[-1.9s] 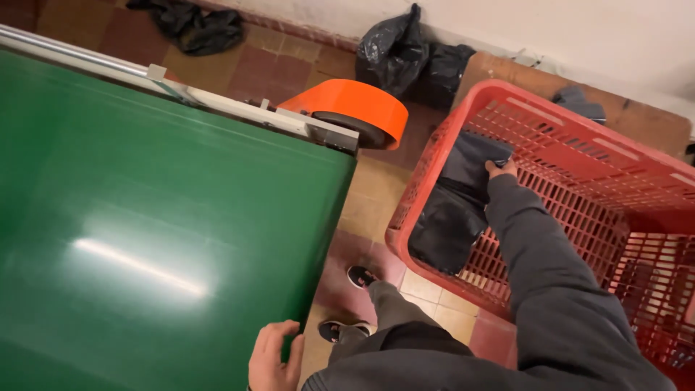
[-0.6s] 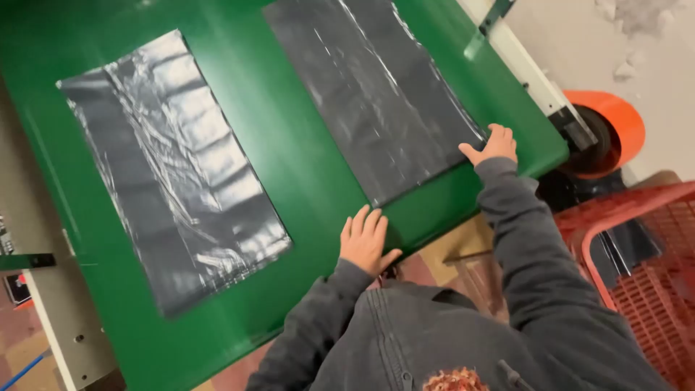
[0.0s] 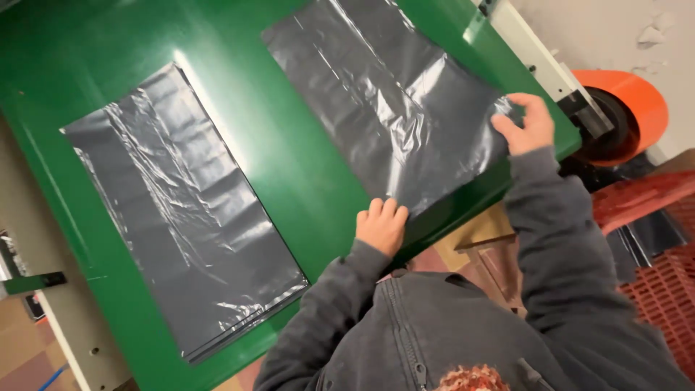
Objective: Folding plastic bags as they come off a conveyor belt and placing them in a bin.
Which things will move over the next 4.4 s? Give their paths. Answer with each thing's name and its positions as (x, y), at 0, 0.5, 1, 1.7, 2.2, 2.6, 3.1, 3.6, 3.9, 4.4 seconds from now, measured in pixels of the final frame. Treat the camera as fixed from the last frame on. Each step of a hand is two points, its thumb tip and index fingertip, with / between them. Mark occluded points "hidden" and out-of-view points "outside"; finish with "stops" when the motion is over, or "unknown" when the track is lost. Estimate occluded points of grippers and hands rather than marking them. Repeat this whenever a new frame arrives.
black plastic bag: (389, 103) (364, 110) (357, 91) (358, 102) (381, 113) (393, 117) (411, 133) stops
black plastic bag: (185, 212) (185, 212) (185, 212) (185, 212) (185, 212) (185, 212) (189, 197) (202, 223) (232, 221) (267, 179)
left hand: (408, 228)/(401, 214) (296, 116)/(292, 118) (298, 69)/(281, 62) (284, 127)/(290, 123) (363, 166)/(362, 162) (362, 109)/(353, 116) (296, 254)/(253, 229) (275, 301)/(262, 295) (254, 360)/(245, 350) (157, 186)/(148, 184)
right hand: (490, 123)/(499, 105) (440, 27)/(418, 53) (365, 38)/(369, 10) (416, 107)/(408, 101) (380, 174)/(364, 160) (417, 129)/(411, 127) (361, 191)/(356, 175) (282, 299)/(249, 282) (318, 284)/(310, 279) (277, 122)/(283, 114)

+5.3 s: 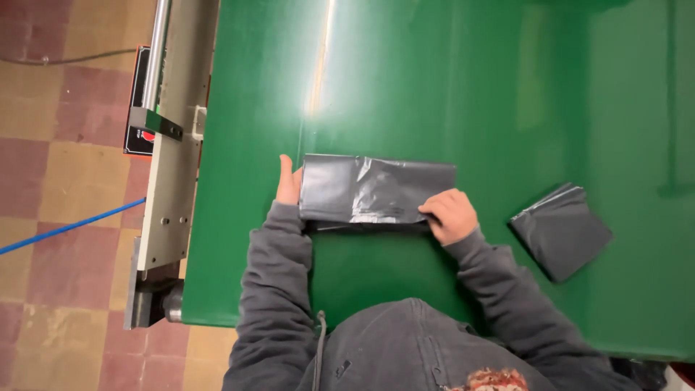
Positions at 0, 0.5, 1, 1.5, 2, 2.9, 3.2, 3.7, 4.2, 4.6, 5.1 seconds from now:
black plastic bag: (560, 232) (560, 232) (560, 232) (560, 232) (577, 213) outside outside (559, 388) outside outside outside
black plastic bag: (377, 192) (382, 196) (408, 198) (548, 215) (575, 211) outside outside (564, 389) outside outside outside
black plastic bag: hidden hidden hidden hidden hidden hidden hidden hidden outside outside (609, 170)
left hand: (285, 158)/(323, 160) (336, 232)/(338, 225) (385, 178)/(375, 187) (535, 204)/(516, 193) (570, 190)/(555, 171) (679, 367)/outside (648, 356)/(679, 349) (627, 344)/(658, 332) (550, 313)/(565, 294) (512, 315)/(523, 295) (510, 319)/(532, 282)
right hand: (431, 212)/(424, 206) (399, 243)/(385, 218) (429, 220)/(423, 219) (557, 222)/(590, 213) (597, 218)/(638, 210) outside outside outside outside (599, 240)/(617, 229) (595, 258)/(638, 261)

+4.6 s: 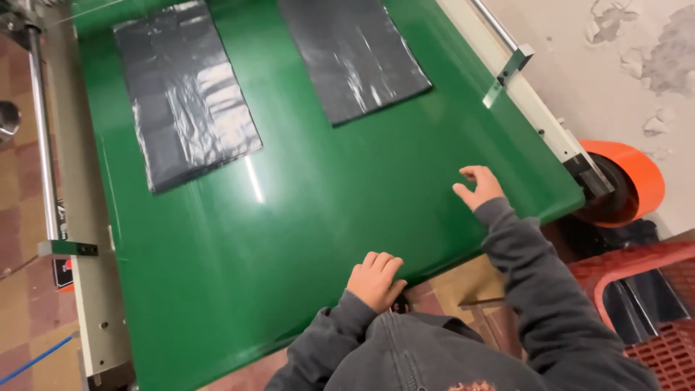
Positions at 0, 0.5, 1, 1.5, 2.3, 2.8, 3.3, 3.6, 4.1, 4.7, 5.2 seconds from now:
black plastic bag: (353, 49) (395, 137) (408, 138) (404, 181) (390, 144) (412, 170) (430, 182) (448, 187) (453, 182) (458, 208) (458, 208)
black plastic bag: (187, 96) (187, 96) (187, 96) (187, 96) (187, 96) (187, 96) (187, 96) (187, 96) (187, 96) (223, 232) (219, 253)
left hand: (403, 284)/(401, 263) (421, 288)/(418, 247) (422, 252)/(416, 239) (349, 194)/(347, 190) (378, 159)/(384, 157) (327, 177)/(353, 175) (392, 238)/(391, 232) (413, 174)/(417, 200) (426, 183)/(412, 181) (324, 325)/(291, 291) (298, 325)/(289, 316)
right hand: (456, 185)/(464, 170) (481, 199)/(513, 184) (497, 177)/(512, 166) (467, 174)/(466, 160) (411, 112)/(411, 101) (469, 192)/(459, 185) (418, 232)/(405, 209) (453, 231)/(449, 227) (443, 206)/(449, 197) (355, 264)/(342, 249) (326, 296)/(309, 292)

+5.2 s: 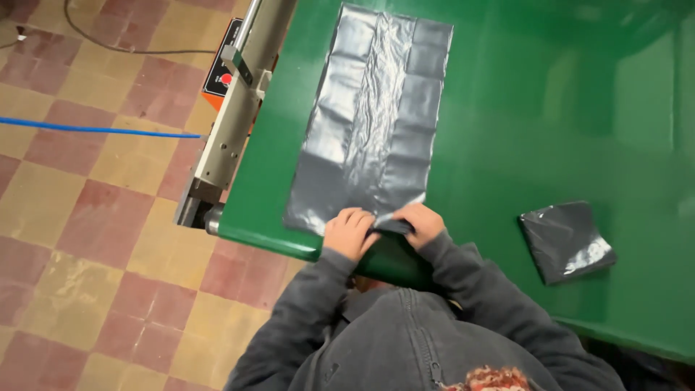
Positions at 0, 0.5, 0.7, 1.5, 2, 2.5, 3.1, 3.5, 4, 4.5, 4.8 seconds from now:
black plastic bag: (566, 241) (566, 241) (566, 241) (566, 241) (566, 241) (566, 241) (566, 241) (566, 241) (566, 241) (578, 240) (632, 284)
black plastic bag: (371, 125) (405, 175) (407, 166) (407, 163) (399, 176) (408, 178) (440, 191) (447, 197) (583, 238) (584, 240) (624, 281)
left hand: (370, 235)/(369, 222) (348, 132)/(336, 138) (361, 97)/(354, 95) (392, 129)/(402, 138) (376, 140)/(394, 152) (330, 132)/(357, 139) (408, 218)/(411, 219) (434, 177)/(422, 165) (573, 207)/(570, 197) (572, 219)/(565, 196) (609, 265)/(627, 253)
right hand: (407, 228)/(397, 215) (481, 166)/(481, 153) (477, 111)/(478, 108) (443, 127)/(458, 113) (439, 141)/(456, 117) (468, 208)/(464, 200) (410, 237)/(403, 213) (445, 224)/(440, 218) (573, 252)/(598, 250) (594, 248)/(633, 252) (641, 290)/(692, 277)

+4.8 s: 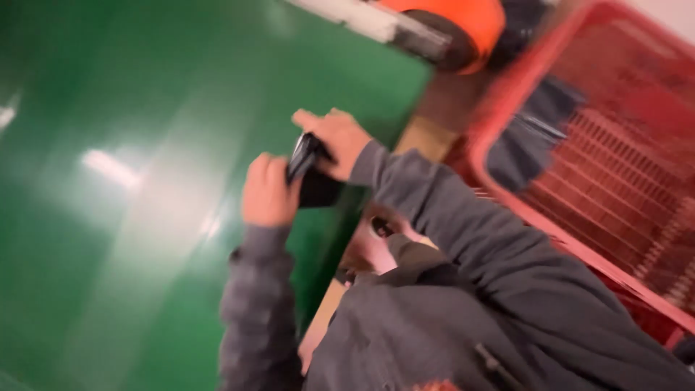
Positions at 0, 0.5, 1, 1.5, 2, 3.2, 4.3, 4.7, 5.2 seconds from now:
black plastic bag: (313, 174) (549, 158) (498, 168) (498, 168) (498, 168) hidden hidden hidden hidden
black plastic bag: (313, 172) (559, 152) (498, 166) (498, 166) (498, 166) hidden hidden hidden hidden
black plastic bag: hidden hidden (199, 82) (186, 159) (196, 190) (200, 208) (181, 215) (182, 212) (240, 200)
left hand: (298, 174)/(285, 160) (401, 193)/(395, 166) (361, 214)/(356, 191) (332, 270)/(307, 251) (310, 278)/(286, 262) (126, 246)/(124, 243) (138, 267)/(167, 235) (219, 265)/(215, 265) (217, 209)/(225, 206)
right hand: (323, 163)/(306, 125) (563, 168)/(572, 153) (523, 199)/(532, 199) (462, 201)/(461, 170) (373, 177)/(372, 157) (178, 92)/(197, 121) (239, 176)/(221, 180) (238, 226)/(214, 218) (271, 190)/(267, 190)

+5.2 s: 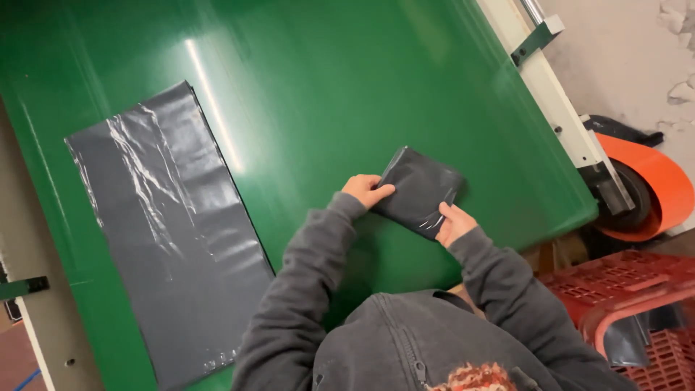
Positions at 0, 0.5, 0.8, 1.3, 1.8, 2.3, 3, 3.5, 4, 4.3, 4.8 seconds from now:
black plastic bag: (420, 192) (413, 218) (413, 218) (413, 218) (413, 218) (413, 218) (413, 218) (413, 218) (413, 218) (423, 204) (427, 202)
black plastic bag: (168, 234) (168, 234) (190, 252) (230, 266) (271, 224) (275, 230) (260, 252) (297, 240) (309, 242) (417, 198) (410, 192)
left hand: (391, 183)/(388, 185) (321, 263)/(291, 242) (261, 388)/(219, 355) outside (160, 240)/(154, 240) (162, 230)/(149, 228) (206, 323)/(177, 303) (247, 251)/(261, 271) (273, 251)/(256, 249) (394, 195)/(374, 191) (413, 184)/(400, 172)
right hand: (439, 204)/(427, 200) (423, 228)/(425, 226) (274, 329)/(257, 312) (302, 353)/(290, 353) (267, 177)/(266, 168) (255, 176)/(255, 160) (286, 269)/(269, 262) (303, 276)/(300, 269) (319, 258)/(321, 250) (436, 205)/(466, 189) (445, 199)/(477, 169)

